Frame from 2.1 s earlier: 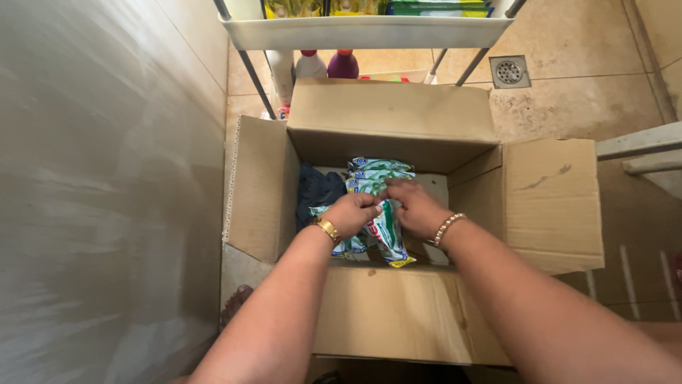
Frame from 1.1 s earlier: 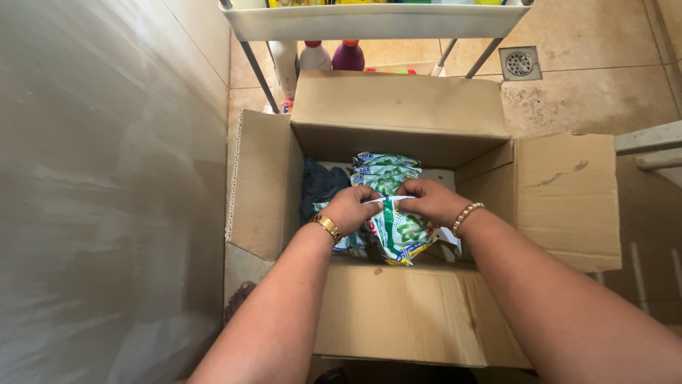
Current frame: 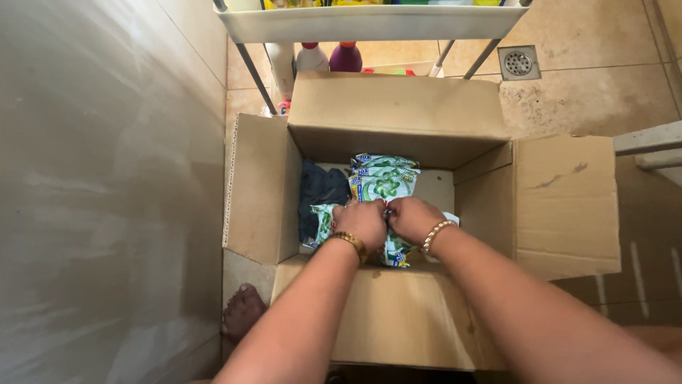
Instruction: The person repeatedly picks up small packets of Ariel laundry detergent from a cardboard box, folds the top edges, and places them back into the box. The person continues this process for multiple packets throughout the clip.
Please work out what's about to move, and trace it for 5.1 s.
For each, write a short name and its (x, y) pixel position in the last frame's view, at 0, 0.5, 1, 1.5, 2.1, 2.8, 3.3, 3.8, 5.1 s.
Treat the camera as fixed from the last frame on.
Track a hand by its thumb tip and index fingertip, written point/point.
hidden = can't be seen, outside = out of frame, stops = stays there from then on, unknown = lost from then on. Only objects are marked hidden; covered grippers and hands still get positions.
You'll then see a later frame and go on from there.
left hand: (378, 220)/(382, 216) (379, 219)/(380, 215) (386, 235)/(378, 221) (383, 226)/(376, 213) (388, 236)/(384, 225) (385, 216)/(385, 220) (387, 227)/(391, 220) (388, 223)/(385, 216) (376, 222)/(377, 216)
right hand: (390, 217)/(390, 215) (387, 215)/(387, 216) (395, 217)/(396, 218) (398, 227)/(395, 230) (402, 224)/(402, 227) (402, 215)/(400, 223) (402, 214)/(397, 221) (390, 224)/(390, 221) (390, 220)/(389, 216)

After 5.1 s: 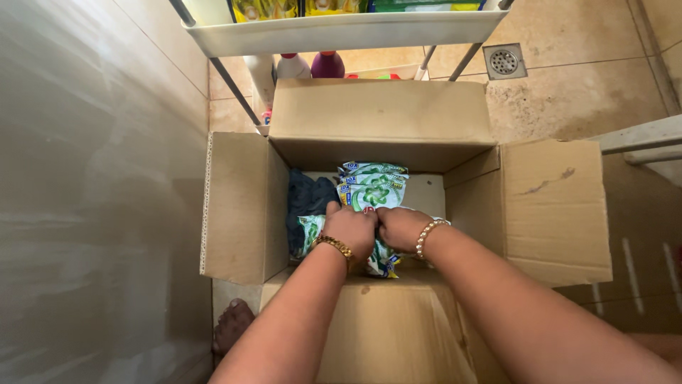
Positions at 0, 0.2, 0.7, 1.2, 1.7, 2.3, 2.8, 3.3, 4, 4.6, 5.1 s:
green and white Ariel sachet strip: (382, 256) (383, 255) (383, 248) (382, 239) (373, 209) (362, 223) (365, 242) (363, 240) (367, 232) (364, 239) (368, 242)
left hand: (366, 230)/(367, 224) (368, 230)/(368, 228) (374, 206)/(371, 209) (384, 214)/(373, 213) (358, 200)/(366, 195) (342, 227)/(347, 210) (365, 219)/(383, 184) (365, 213)/(363, 207) (364, 198)/(360, 196) (358, 228)/(354, 210) (365, 225)/(355, 210)
right hand: (380, 228)/(379, 223) (381, 223)/(382, 224) (382, 201)/(374, 208) (387, 225)/(389, 214) (395, 203)/(382, 219) (387, 196)/(378, 194) (378, 209)/(386, 217) (373, 208)/(376, 214) (380, 198)/(374, 201) (375, 232)/(378, 214) (372, 229)/(382, 232)

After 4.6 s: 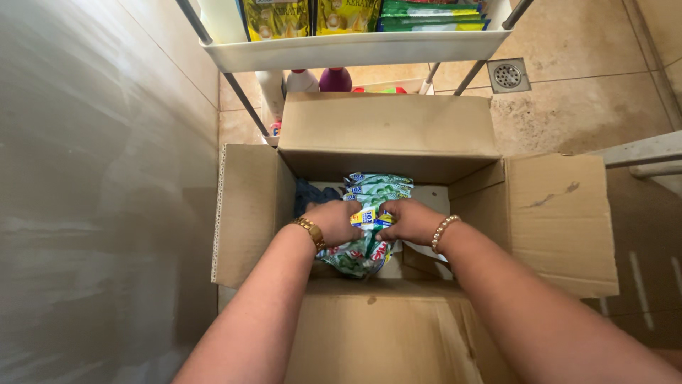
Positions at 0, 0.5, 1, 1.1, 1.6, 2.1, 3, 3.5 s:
single Ariel detergent packet: hidden (345, 245) (343, 234) (344, 234) (357, 215) (353, 211) stops
left hand: (362, 236)/(358, 219) (369, 233)/(359, 218) (365, 218)/(370, 215) (368, 232)/(362, 223) (345, 226)/(338, 206) (346, 187)/(340, 181) (331, 187)/(325, 188) (337, 185)/(333, 185)
right hand: (379, 240)/(381, 223) (376, 238)/(385, 241) (380, 228)/(384, 230) (378, 240)/(384, 236) (385, 236)/(386, 233) (383, 222)/(381, 227) (385, 226)/(388, 231) (381, 242)/(380, 239)

